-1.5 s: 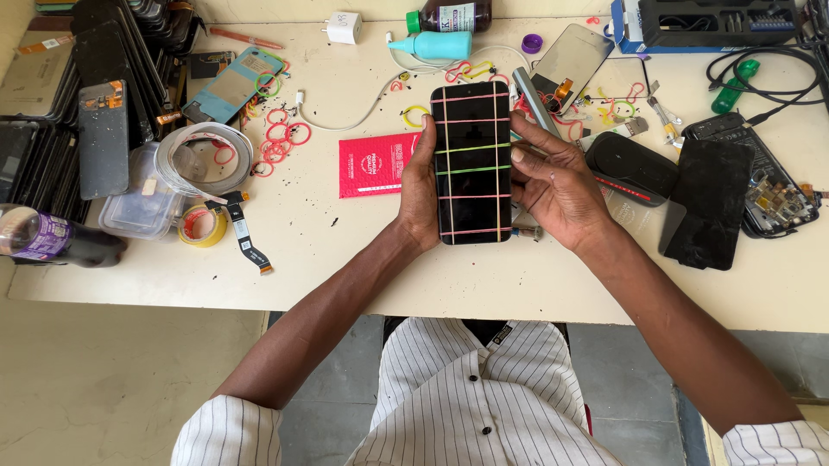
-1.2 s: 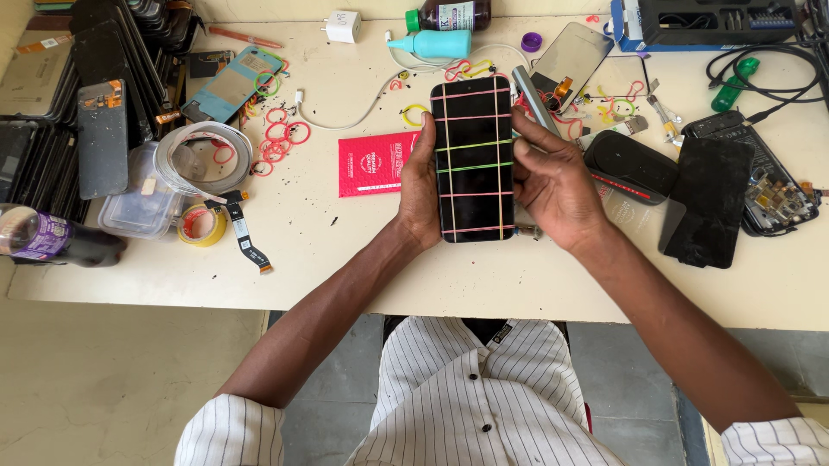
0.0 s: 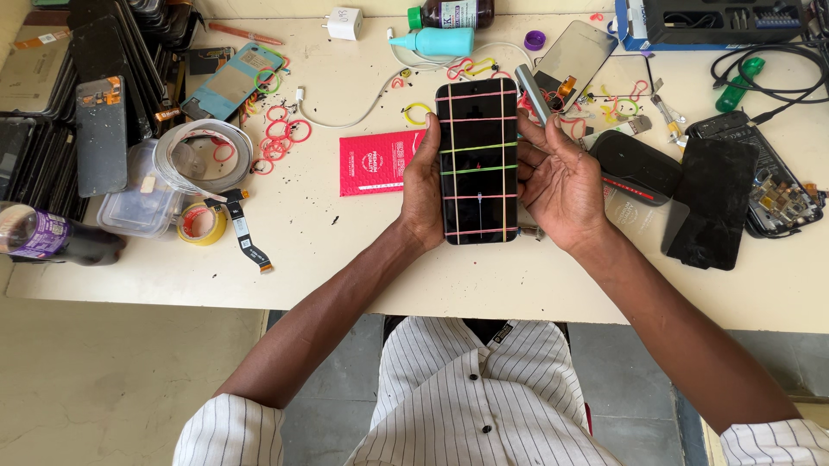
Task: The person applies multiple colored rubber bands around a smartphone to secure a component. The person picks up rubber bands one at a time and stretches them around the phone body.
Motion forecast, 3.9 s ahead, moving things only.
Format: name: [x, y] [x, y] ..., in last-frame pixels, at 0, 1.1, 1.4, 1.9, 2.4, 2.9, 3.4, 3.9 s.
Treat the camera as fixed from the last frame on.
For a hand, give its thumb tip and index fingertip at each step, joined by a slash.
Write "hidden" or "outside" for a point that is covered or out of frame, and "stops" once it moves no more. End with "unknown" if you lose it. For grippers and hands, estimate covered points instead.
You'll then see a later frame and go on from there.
black smartphone wrapped in rubber bands: [478, 162] [483, 150] [505, 155] [520, 170] [530, 180] [528, 183] [537, 154] [511, 176]
red screen packaging sleeve: [387, 162] [387, 162] [387, 162] [409, 163] [406, 147] [411, 161] [435, 58] [424, 63]
left hand: [426, 120]/[486, 128] [431, 98]/[449, 69] [435, 209]/[440, 124] [418, 187]/[445, 102] [413, 178]/[464, 82] [417, 191]/[489, 114] [433, 123]/[337, 74] [470, 106]/[494, 69]
right hand: [560, 117]/[510, 116] [502, 163]/[508, 107] [514, 162]/[519, 109] [501, 223]/[532, 111] [521, 230]/[533, 119] [531, 243]/[524, 129] [511, 212]/[555, 98] [486, 224]/[526, 115]

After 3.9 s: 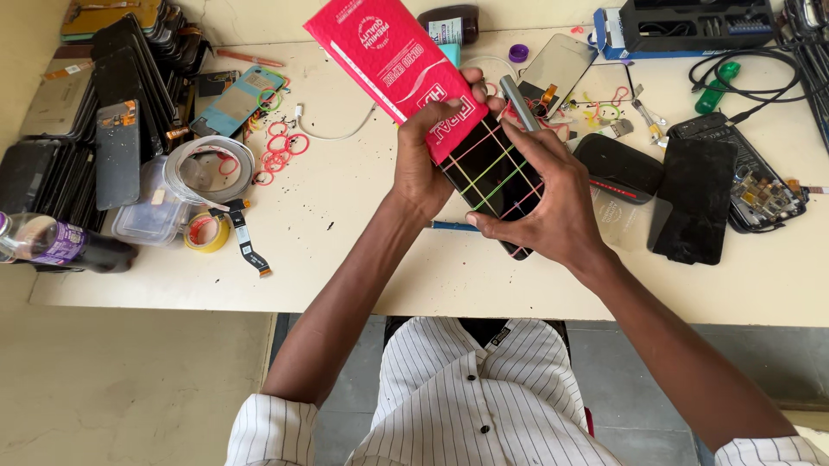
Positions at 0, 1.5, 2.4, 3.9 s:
black smartphone wrapped in rubber bands: [495, 175] [500, 163] [481, 167] [364, 125]
red screen packaging sleeve: [395, 67] [441, 61] [423, 73] [361, 143]
left hand: [454, 109]/[476, 75] [483, 87]/[502, 67] [412, 43]/[447, 31] [358, 97]/[347, 101]
right hand: [473, 221]/[507, 116] [473, 197]/[534, 131] [458, 207]/[510, 139] [396, 162]/[402, 104]

